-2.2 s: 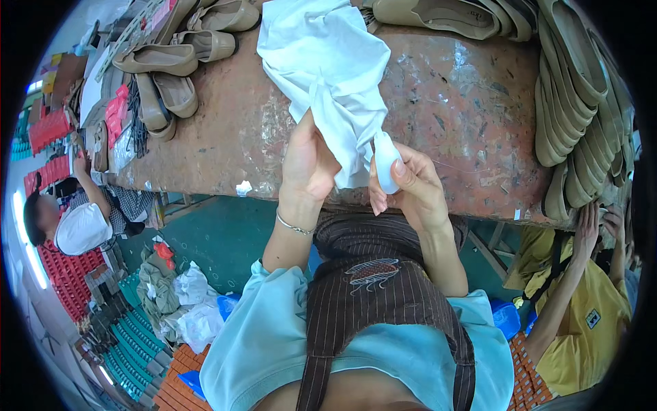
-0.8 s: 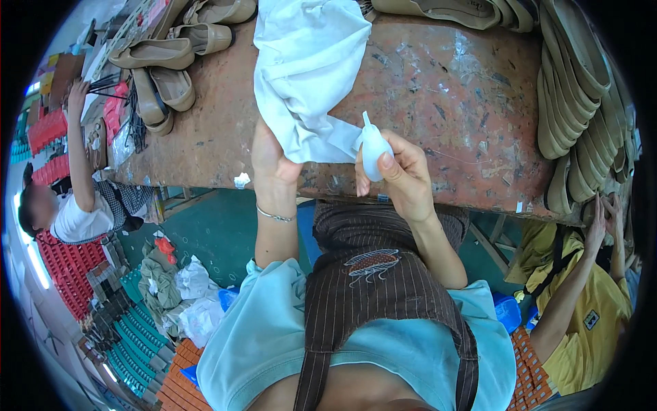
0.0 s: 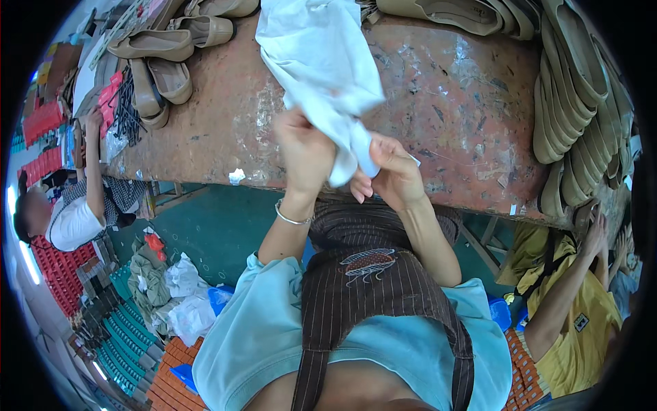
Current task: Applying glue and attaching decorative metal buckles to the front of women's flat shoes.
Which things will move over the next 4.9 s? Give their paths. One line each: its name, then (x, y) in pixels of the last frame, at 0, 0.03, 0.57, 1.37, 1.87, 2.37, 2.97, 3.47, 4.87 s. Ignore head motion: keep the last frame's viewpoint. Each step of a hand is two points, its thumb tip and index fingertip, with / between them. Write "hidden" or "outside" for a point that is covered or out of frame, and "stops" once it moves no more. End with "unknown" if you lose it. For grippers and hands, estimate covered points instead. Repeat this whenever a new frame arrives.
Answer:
white cloth: (320, 67) (315, 68) (302, 48) outside outside stops
small white glue bottle: (363, 149) (360, 157) (409, 121) (442, 109) (454, 111) stops
stack of nested beige flat shoes: (566, 98) (566, 98) (566, 98) (566, 98) (566, 98) (562, 81) (561, 82) (558, 104) (608, 168)
beige flat shoe: (577, 46) (577, 46) (577, 46) (577, 46) (577, 46) (575, 42) (581, 54) (592, 100) hidden
left hand: (318, 100)/(324, 94) (289, 87)/(296, 82) (299, 93)/(289, 72) unknown
right hand: (384, 143)/(356, 167) (383, 147)/(355, 171) (404, 134)/(399, 117) (438, 122)/(444, 114) (457, 140)/(461, 113) (556, 94)/(590, 94) (545, 108)/(590, 117) (539, 126)/(589, 148) (593, 216)/(630, 240)

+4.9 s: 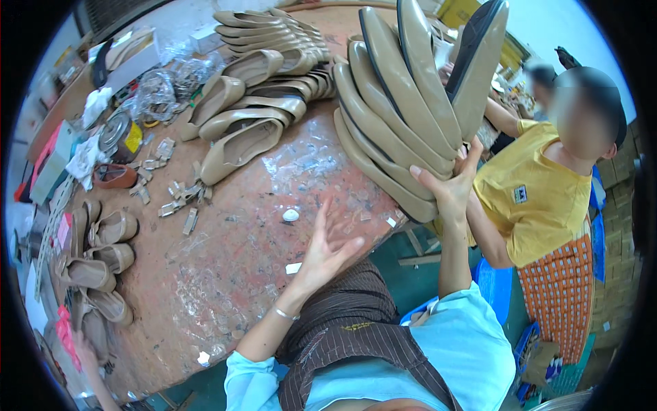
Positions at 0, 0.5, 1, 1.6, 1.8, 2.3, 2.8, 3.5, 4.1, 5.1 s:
stack of nested beige flat shoes: (398, 128) (142, 301) (162, 307) (157, 306) stops
beige flat shoe: (475, 67) (216, 177) (193, 256) (192, 260) (192, 260) (209, 278) (212, 278) stops
beige flat shoe: hidden (336, 139) (336, 139) (336, 139) (336, 139) (336, 137) (346, 163) (363, 169) (258, 257) (260, 263)
left hand: (361, 240)/(331, 196) (174, 348)/(153, 327) (159, 332)/(143, 332) (135, 336)/(124, 335) (192, 291)/(170, 285) (206, 302)/(199, 291) (206, 298)/(193, 291) (260, 281)/(250, 265) (213, 278)/(260, 239) (227, 285)/(259, 248)
right hand: (414, 167)/(464, 127) (216, 334)/(182, 264) (212, 305)/(220, 295) (296, 240)/(292, 225) (310, 227)/(310, 195) (355, 164)/(360, 152) (373, 172)/(368, 174) (403, 177)/(390, 176) (340, 301)/(329, 281) (311, 330)/(305, 314)

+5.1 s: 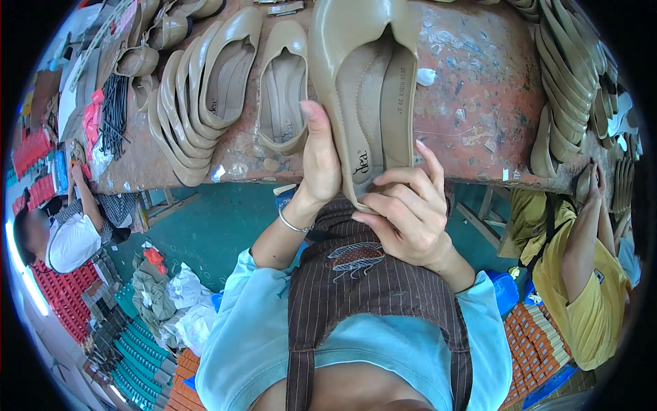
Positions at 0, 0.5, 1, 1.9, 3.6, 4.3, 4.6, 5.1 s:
small white glue bottle: (425, 77) (425, 77) (425, 77) (425, 77) (401, 113) (394, 115) stops
beige flat shoe: (364, 98) (375, 104) (412, 142) (360, 148) (350, 115) stops
left hand: (293, 101)/(365, 84) (325, 120)/(381, 110) (391, 180)/(394, 161) (348, 165)/(324, 131) (370, 126)/(369, 120) (374, 127)/(374, 120) stops
right hand: (357, 221)/(366, 199) (408, 115)/(447, 70) (461, 89)/(452, 50) (437, 106)/(451, 82) (402, 125)/(402, 106) (398, 126)/(399, 109) stops

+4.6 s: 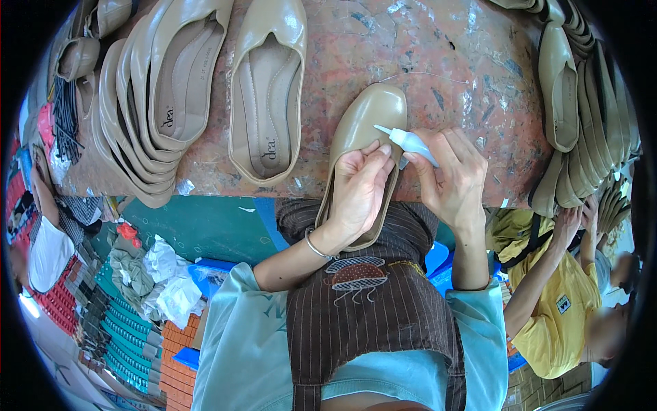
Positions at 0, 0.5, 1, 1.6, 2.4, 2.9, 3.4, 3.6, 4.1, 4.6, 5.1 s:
small white glue bottle: (411, 144) (410, 145) (426, 148) (413, 144) (418, 148) (488, 55) stops
beige bow with metal buckle: hidden hidden hidden hidden hidden hidden hidden hidden (446, 97) (469, 107) (381, 123)
left hand: (381, 151)/(385, 143) (384, 148)/(387, 143) (380, 150)/(383, 143) (385, 148)/(390, 145) (382, 151)/(386, 144) (387, 148)/(385, 145) (385, 150)/(381, 151) (391, 147)/(387, 146) (384, 151)/(375, 151) (379, 151)/(372, 149) (380, 150)/(385, 135)
right hand: (412, 153)/(419, 136) (413, 154)/(419, 138) (424, 157)/(433, 143) (410, 153)/(420, 140) (415, 156)/(423, 144) (477, 58)/(490, 49) (383, 14)/outside outside (451, 116)/(465, 102) (464, 128)/(473, 111) (399, 141)/(402, 114)

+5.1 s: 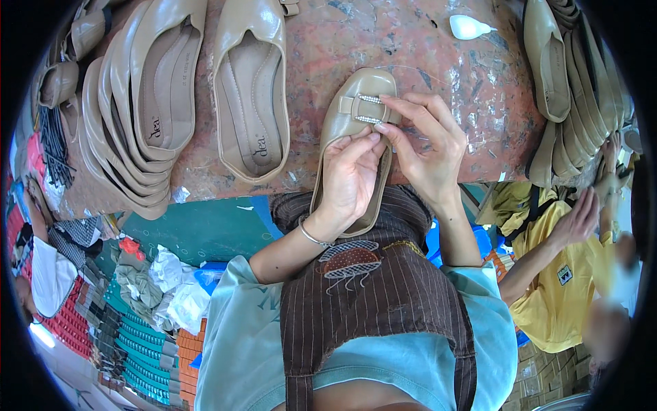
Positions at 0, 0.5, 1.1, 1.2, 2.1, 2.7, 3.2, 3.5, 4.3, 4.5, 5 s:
beige flat shoe: (354, 149) (354, 150) (356, 151) (356, 151) (358, 156) (359, 163) (352, 159) (349, 161) (352, 158) stops
beige bow with metal buckle: (369, 108) (368, 110) (367, 111) (367, 111) (375, 111) (379, 117) (357, 106) (354, 105) (366, 103) (365, 104) (352, 120)
left hand: (370, 135)/(374, 120) (370, 134)/(374, 119) (366, 111)/(370, 99) (366, 111)/(370, 99) (327, 117)/(373, 105) (334, 138)/(375, 107) (352, 201)/(346, 157) (352, 193)/(360, 171) (376, 181)/(360, 135) (361, 138)/(363, 119) (336, 140)/(353, 116)
right hand: (389, 124)/(389, 98) (388, 124)/(387, 99) (381, 121)/(401, 87) (380, 119)/(398, 87) (378, 133)/(392, 101) (382, 134)/(393, 114) (404, 128)/(416, 107) (365, 121)/(372, 96) (371, 120)/(380, 95) (376, 122)/(381, 93) (353, 196)/(373, 141)

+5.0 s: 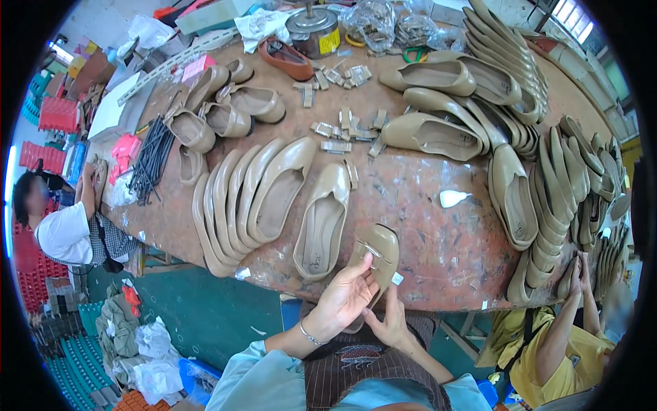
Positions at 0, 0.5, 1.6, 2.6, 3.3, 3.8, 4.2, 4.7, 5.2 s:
small white glue bottle: (453, 198) (453, 198) (449, 197) (467, 241) (440, 253) (433, 262) (430, 259) (413, 268) (403, 269)
beige flat shoe: (370, 272) (400, 192) (479, 77) hidden hidden hidden hidden hidden hidden
beige flat shoe: (431, 136) (431, 136) (431, 136) (398, 223) (375, 271) (376, 268) (375, 259) (369, 287) (369, 288)
beige bow with metal buckle: (374, 253) (406, 141) hidden hidden hidden hidden hidden hidden hidden
left hand: (363, 259)/(375, 251) (377, 247)/(372, 211) (440, 75)/(447, 94) (357, 268)/(367, 241) (359, 299)/(357, 282) (392, 259)/(387, 242) (383, 239)/(380, 233) (383, 273)/(382, 270) (385, 270)/(390, 265)
right hand: (365, 307)/(385, 272) (435, 231)/(424, 211) (442, 200)/(451, 212) (460, 245)/(469, 242) (434, 255)/(439, 248) (426, 266)/(432, 255) (425, 264)/(429, 254) (410, 275)/(415, 264) (405, 276)/(408, 265)

